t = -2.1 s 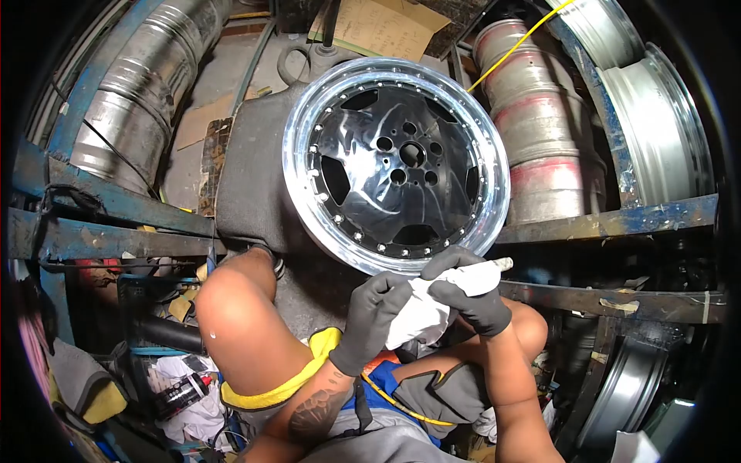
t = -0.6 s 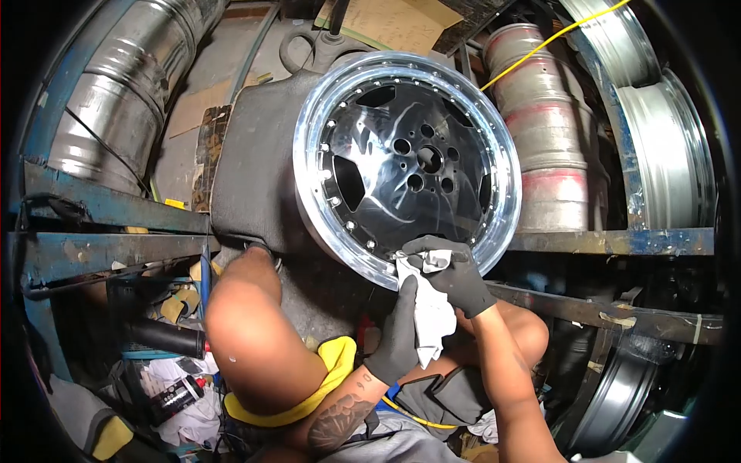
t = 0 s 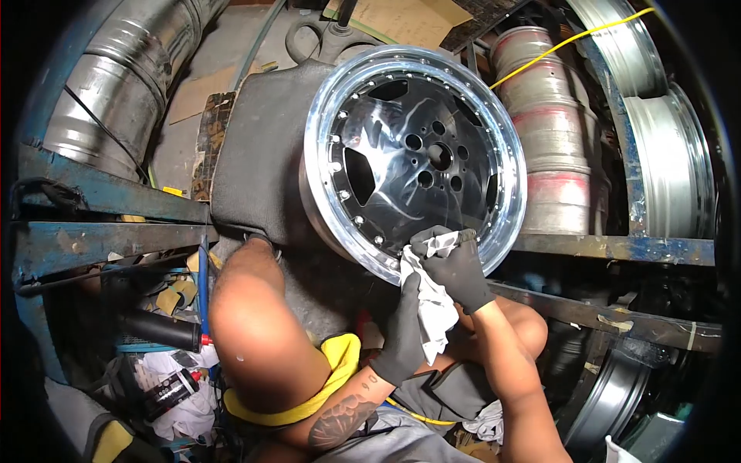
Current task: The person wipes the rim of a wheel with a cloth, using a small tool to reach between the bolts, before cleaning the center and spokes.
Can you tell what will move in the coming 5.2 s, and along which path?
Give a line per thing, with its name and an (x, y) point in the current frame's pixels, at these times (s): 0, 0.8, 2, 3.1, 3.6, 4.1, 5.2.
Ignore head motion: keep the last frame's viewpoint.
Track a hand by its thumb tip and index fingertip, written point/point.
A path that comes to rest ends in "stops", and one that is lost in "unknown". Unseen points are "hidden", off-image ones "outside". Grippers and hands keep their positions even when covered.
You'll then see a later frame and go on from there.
white cloth: (430, 295) (432, 299) (435, 313) (432, 302) (434, 300) (438, 287) (482, 314)
small thin stick tool: (446, 240) (443, 247) (431, 266) (438, 261) (447, 255) (475, 247) (517, 301)
left hand: (414, 275)/(433, 291) (414, 277)/(444, 290) (419, 286)/(439, 301) (419, 285)/(439, 303) (421, 286)/(440, 301) (447, 328)/(438, 309) (458, 307)/(445, 304)
right hand: (420, 256)/(415, 247) (420, 261)/(410, 248) (423, 275)/(406, 254) (421, 270)/(409, 249) (415, 261)/(411, 250) (427, 265)/(423, 252) (464, 326)/(452, 293)

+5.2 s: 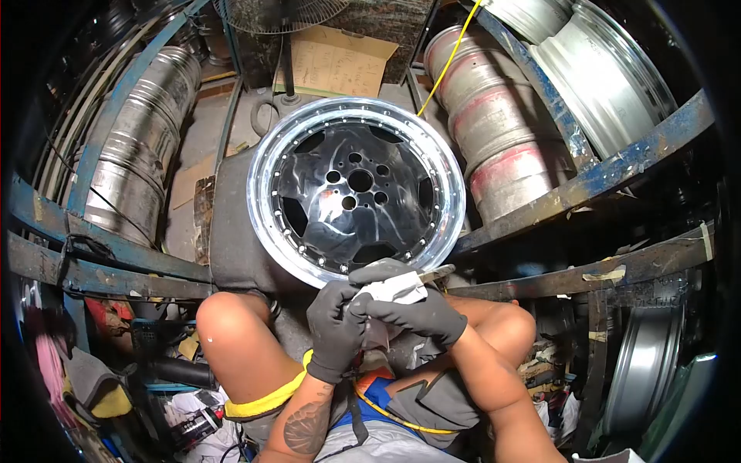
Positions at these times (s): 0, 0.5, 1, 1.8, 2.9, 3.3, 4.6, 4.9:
white cloth: (391, 297) (379, 305) (362, 322) (377, 300) (375, 301) (375, 309) stops
small thin stick tool: (424, 278) (419, 265) (424, 261) (379, 256) (356, 260) (358, 274) stops
left hand: (362, 294)/(358, 295) (360, 285)/(354, 282) (342, 291)/(352, 295) (369, 305)/(389, 304) (368, 307)/(384, 306) (368, 310)/(384, 310) (375, 320)/(387, 320) (379, 318)/(388, 317)
right hand: (363, 308)/(352, 282) (375, 298)/(374, 275) (371, 286)/(367, 278) (349, 265)/(352, 256) (346, 268)/(346, 260) stops

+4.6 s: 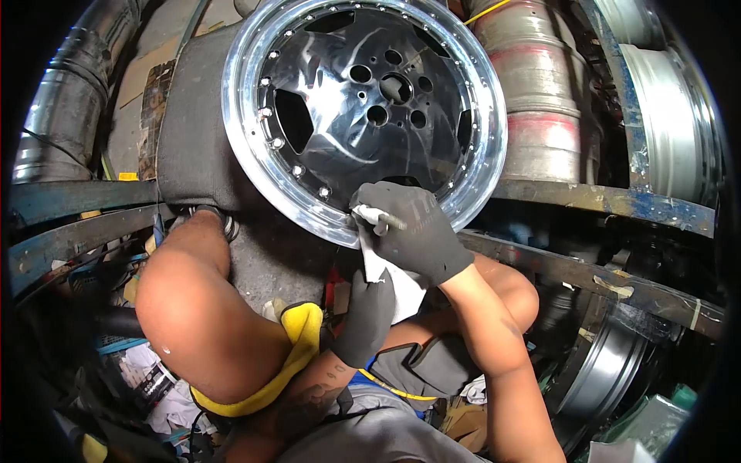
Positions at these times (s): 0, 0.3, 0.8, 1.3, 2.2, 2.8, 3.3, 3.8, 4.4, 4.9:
white cloth: (390, 274) (391, 272) (399, 258) (394, 264) (398, 256) (395, 256) (394, 262) (393, 262) (395, 262) (397, 257)
small thin stick tool: (382, 216) (381, 222) (422, 204) (396, 222) (401, 205) (409, 206) (418, 216) (412, 214) (413, 212) (432, 206)
left hand: (376, 271)/(387, 270) (385, 271)/(393, 270) (386, 266)/(393, 268) (393, 263)/(403, 263) (398, 270)/(405, 260) (401, 267)/(405, 259) (395, 268)/(400, 263) (391, 276)/(395, 269) (399, 272)/(403, 269) (372, 258)/(363, 243)
right hand: (369, 222)/(364, 206) (368, 219)/(366, 206) (373, 214)/(368, 199) (367, 222)/(357, 205) (369, 217)/(363, 200) (368, 217)/(364, 201) (371, 220)/(366, 203) (368, 218)/(364, 199) (368, 217)/(364, 201) (391, 217)/(387, 200)

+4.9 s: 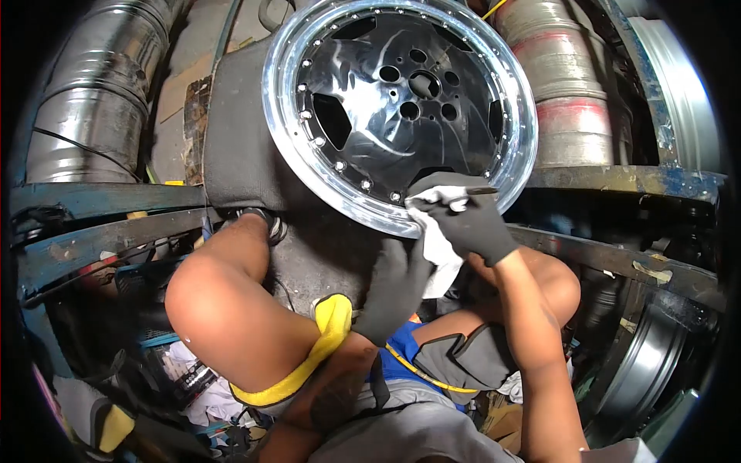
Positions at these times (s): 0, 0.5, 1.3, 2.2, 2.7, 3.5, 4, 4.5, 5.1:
white cloth: (437, 243) (491, 204) (457, 228) (456, 228) (454, 233) (446, 231) (438, 237) (443, 244) (446, 239)
small thin stick tool: (468, 192) (553, 163) (498, 176) (445, 172) (460, 157) (476, 170) (459, 177) (451, 188) (457, 191)
left hand: (414, 246)/(405, 232) (345, 189)/(361, 199) (444, 238)/(457, 254) (460, 250)/(466, 257) (451, 243)/(457, 250) (446, 244)/(450, 253) (432, 240)/(443, 249) (438, 244)/(443, 256) (443, 245)/(452, 253)
right hand: (430, 205)/(425, 188) (500, 161)/(498, 158) (440, 203)/(446, 201) (421, 202)/(415, 195) (429, 197)/(431, 187) (427, 202)/(426, 190) (415, 200)/(418, 195) (423, 206)/(416, 197) (423, 212)/(413, 199)

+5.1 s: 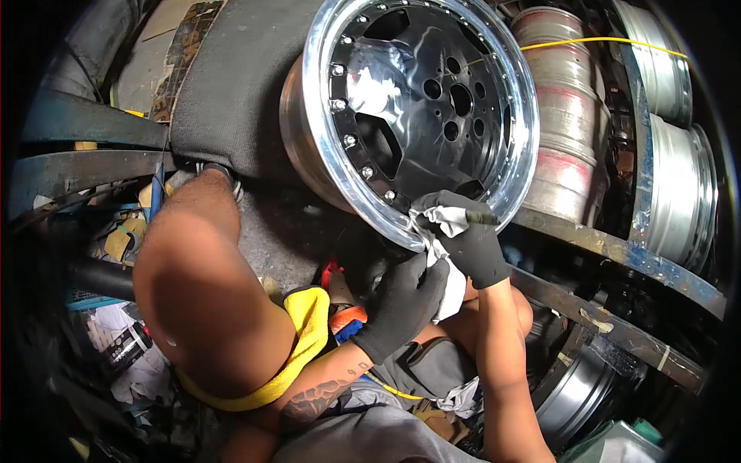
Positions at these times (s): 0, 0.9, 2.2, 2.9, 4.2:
white cloth: (443, 259) (441, 278) (444, 267) (445, 266) (453, 261)
small thin stick tool: (468, 216) (454, 233) (473, 215) (466, 210) (485, 208)
right hand: (427, 226)/(421, 212) (431, 221)/(427, 212) (431, 216)/(430, 211) (429, 214)/(437, 208) (433, 222)/(430, 214)

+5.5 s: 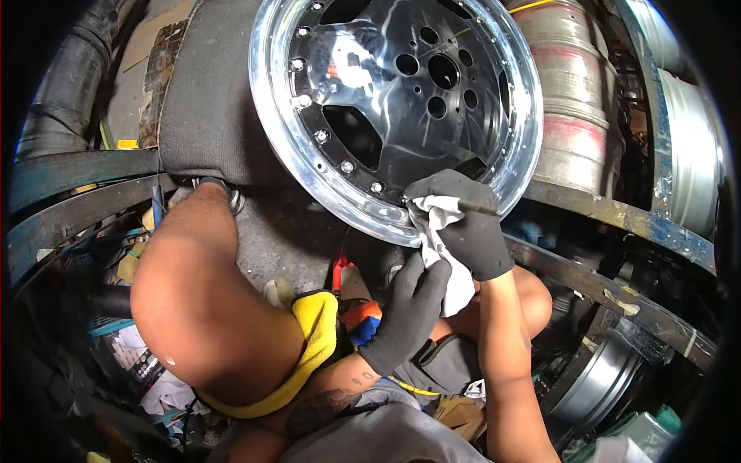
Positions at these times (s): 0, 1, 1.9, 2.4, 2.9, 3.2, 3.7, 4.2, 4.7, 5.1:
white cloth: (445, 253) (428, 250) (525, 341) (581, 350) (550, 192) (527, 307) (528, 324) (532, 301) (457, 334) (601, 347)
small thin stick tool: (462, 206) (490, 177) (582, 294) (629, 275) (609, 117) (611, 236) (617, 251) (621, 242) (534, 229) hidden
left hand: (445, 267)/(455, 262) (432, 283)/(431, 256) (484, 332)/(483, 312) (582, 317)/(558, 301) (580, 174)/(538, 119) (552, 229)/(531, 209) (652, 216)/(573, 162) (566, 232)/(538, 204) (550, 235)/(528, 213) (571, 434)/(568, 358)
right hand: (425, 208)/(417, 195) (436, 187)/(430, 188) (633, 275)/(614, 248) (669, 300)/(677, 244) (656, 220)/(655, 180) (574, 265)/(595, 192) (626, 211)/(589, 207) (614, 206)/(588, 219) (494, 275)/(474, 224) (597, 365)/(611, 314)

